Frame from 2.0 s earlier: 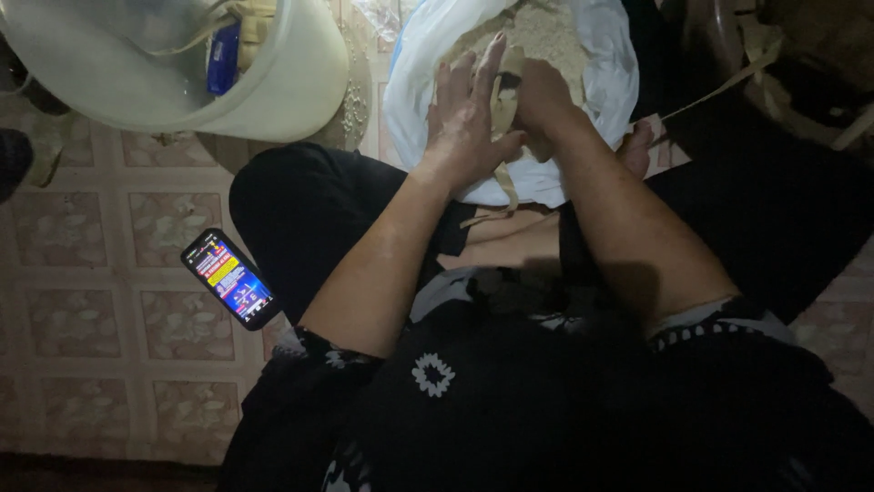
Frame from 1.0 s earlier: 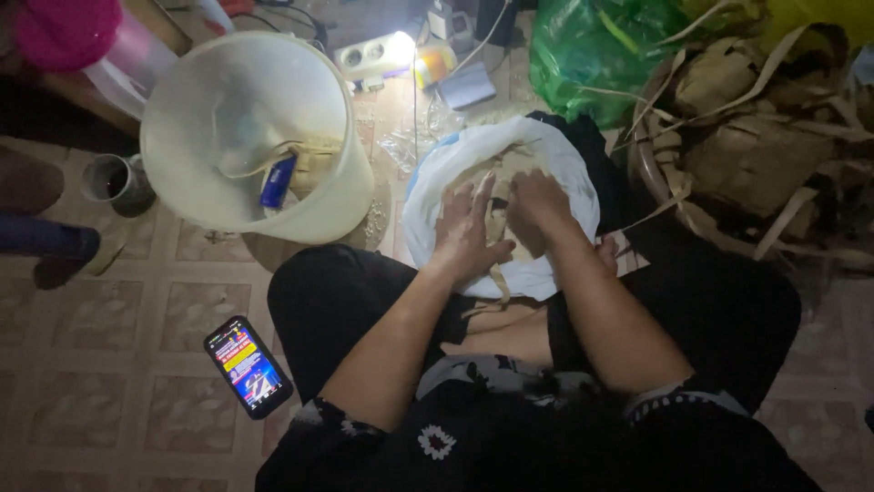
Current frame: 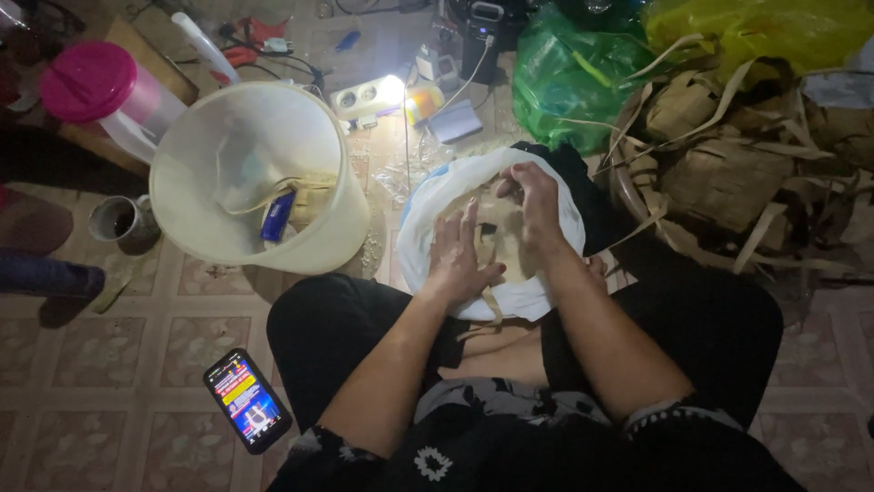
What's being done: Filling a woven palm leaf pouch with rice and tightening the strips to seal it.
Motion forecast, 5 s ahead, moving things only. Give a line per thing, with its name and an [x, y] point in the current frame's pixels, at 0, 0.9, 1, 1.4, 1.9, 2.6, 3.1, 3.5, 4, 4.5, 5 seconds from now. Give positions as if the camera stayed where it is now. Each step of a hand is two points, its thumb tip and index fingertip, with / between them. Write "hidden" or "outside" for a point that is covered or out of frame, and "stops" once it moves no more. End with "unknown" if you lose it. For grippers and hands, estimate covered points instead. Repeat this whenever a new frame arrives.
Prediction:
left hand: [502, 269]/[472, 199] [502, 270]/[475, 200] [504, 272]/[476, 200] [503, 270]/[469, 201] [509, 267]/[495, 205] [505, 260]/[482, 203] [502, 248]/[487, 202] [503, 255]/[482, 196] stops
right hand: [511, 174]/[504, 177] [514, 176]/[505, 189] [495, 200]/[495, 200] [490, 198]/[489, 194] [508, 186]/[500, 190] [486, 198]/[481, 201] [476, 239]/[478, 238] [523, 164]/[513, 163] [504, 182]/[501, 182] [527, 158]/[515, 162] [485, 218]/[502, 219]

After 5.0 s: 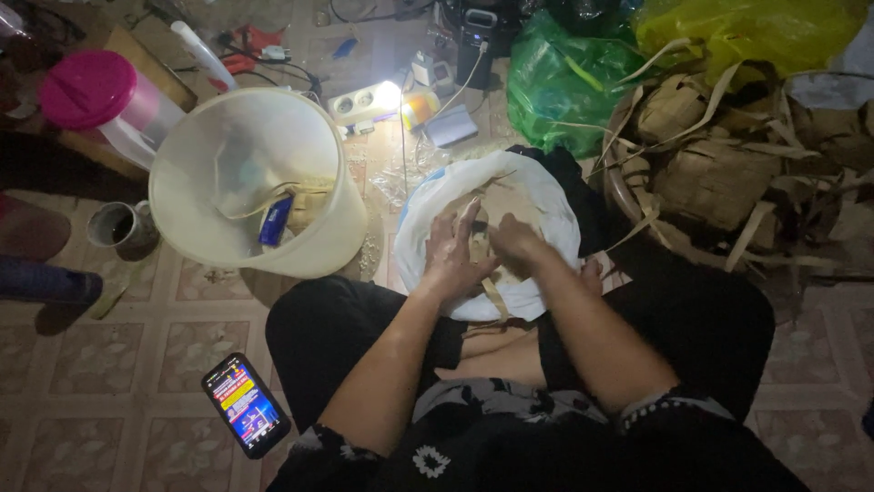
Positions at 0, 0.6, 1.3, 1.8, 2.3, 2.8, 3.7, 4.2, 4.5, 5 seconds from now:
right hand: [479, 223]/[496, 224] [528, 154]/[510, 171] [513, 183]/[507, 192] [507, 167]/[502, 173] [505, 181]/[507, 185] [519, 165]/[498, 178] [516, 161]/[492, 176] [478, 207]/[477, 218] [517, 169]/[504, 166] [498, 182]/[500, 181]

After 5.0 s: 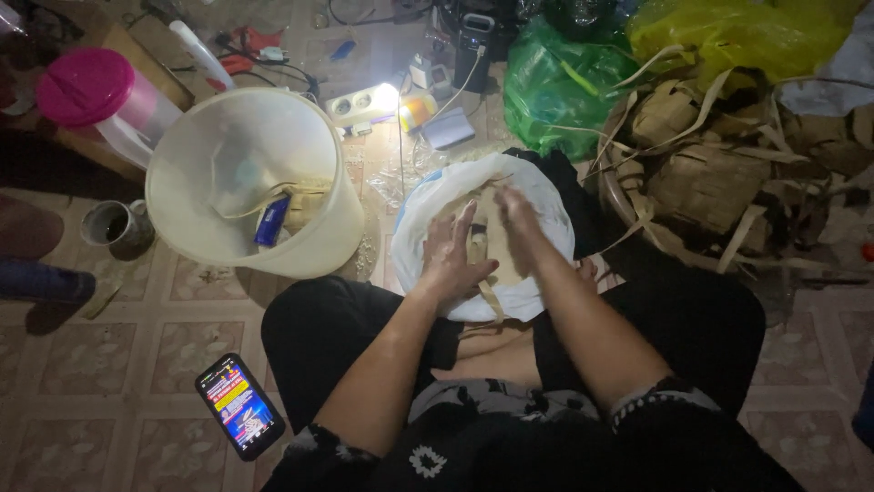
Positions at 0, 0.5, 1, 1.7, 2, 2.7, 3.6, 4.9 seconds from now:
right hand: [496, 183]/[499, 182] [509, 167]/[508, 161] [498, 197]/[491, 206] [519, 151]/[496, 163] [505, 191]/[494, 200] [511, 158]/[495, 166] [502, 189]/[500, 170] [474, 205]/[471, 210]

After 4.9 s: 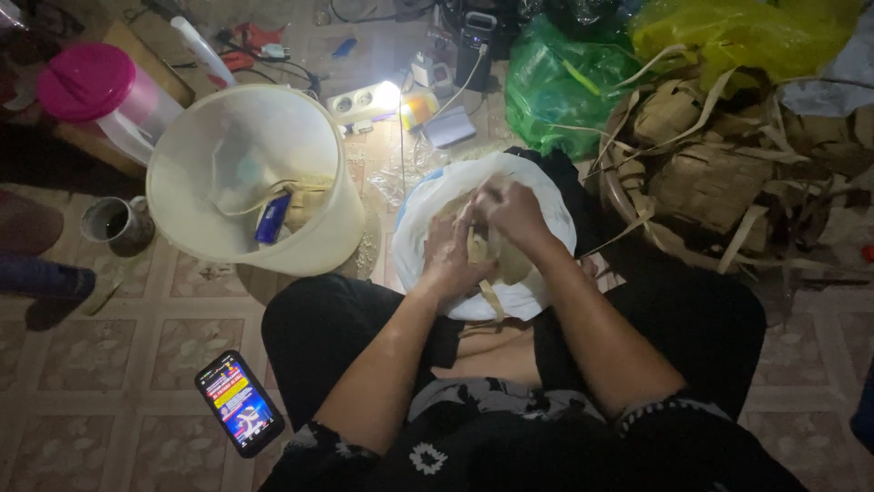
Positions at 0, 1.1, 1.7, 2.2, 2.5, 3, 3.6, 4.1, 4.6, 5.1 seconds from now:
woven palm leaf pouch: [475, 242] [475, 242] [478, 239] [470, 239] [470, 242] [472, 236] [488, 225] [486, 236] [486, 222] [478, 218]
left hand: [499, 265]/[472, 202] [497, 266]/[471, 201] [494, 274]/[465, 196] [488, 296]/[466, 198] [484, 291]/[464, 205] [488, 243]/[456, 212] [472, 216]/[469, 215] [487, 223]/[452, 192] [523, 266]/[455, 176] [510, 256]/[451, 177]
right hand: [477, 203]/[474, 208] [503, 170]/[492, 179] [480, 245]/[484, 236] [457, 251]/[476, 232] [469, 242]/[491, 217] [479, 240]/[493, 212] [512, 222]/[499, 216] [500, 221]/[488, 225] [492, 251]/[500, 214] [500, 218]/[490, 170]

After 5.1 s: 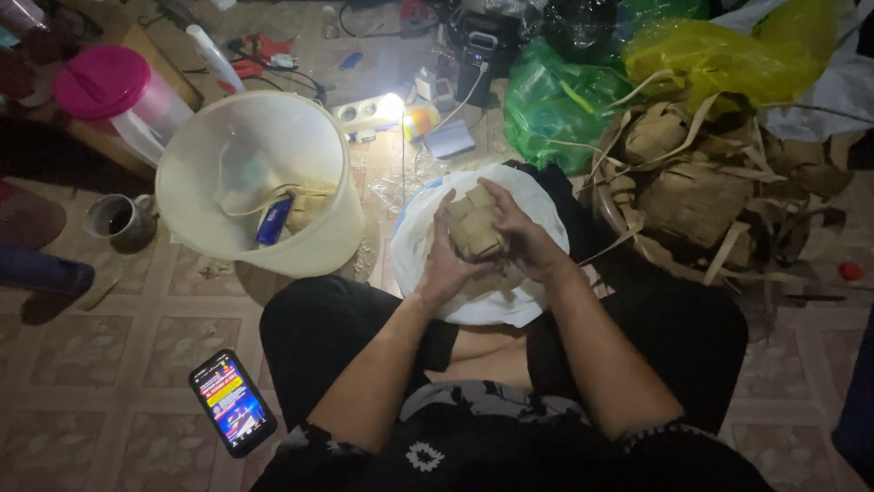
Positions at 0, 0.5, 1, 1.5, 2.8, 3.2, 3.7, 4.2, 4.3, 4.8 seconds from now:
woven palm leaf pouch: [475, 225] [484, 234] [473, 228] [480, 226] [479, 221] [468, 202] [489, 203] [483, 216] stops
left hand: [505, 262]/[450, 184] [518, 273]/[463, 192] [504, 256]/[454, 196] [515, 270]/[453, 189] [500, 261]/[449, 199] [464, 229]/[462, 220] [494, 247]/[446, 189] [493, 251]/[454, 205] [492, 249]/[458, 204] [488, 242]/[455, 209]
right hand: [497, 226]/[488, 180] [479, 214]/[485, 208] [486, 202]/[484, 202] [489, 187]/[485, 188] [484, 208]/[498, 178] [500, 200]/[518, 173] [519, 195]/[542, 159] [514, 212]/[520, 167] [515, 212]/[514, 168] [516, 204]/[512, 174]

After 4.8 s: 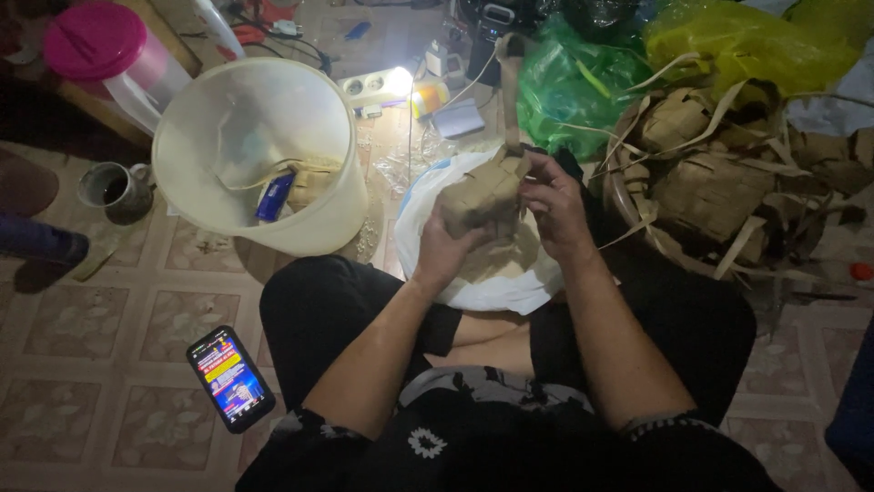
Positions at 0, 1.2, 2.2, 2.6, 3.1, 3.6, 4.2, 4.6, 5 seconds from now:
woven palm leaf pouch: [482, 200] [416, 131] [417, 126] [417, 126] [427, 143] [416, 148] [498, 201] [505, 195] [493, 191]
left hand: [493, 228]/[460, 193] [432, 168]/[379, 155] [429, 215]/[403, 196] [415, 205]/[388, 187] [391, 171]/[395, 158] [374, 142]/[396, 154] [469, 208]/[467, 208] [475, 199]/[462, 195] [476, 197]/[488, 201]
right hand: [524, 189]/[520, 158] [510, 197]/[498, 176] [524, 187]/[513, 167] [522, 151]/[517, 132] [443, 125]/[452, 99] [438, 169]/[433, 136] [513, 223]/[527, 174] [508, 191]/[529, 157] [503, 179]/[519, 141]

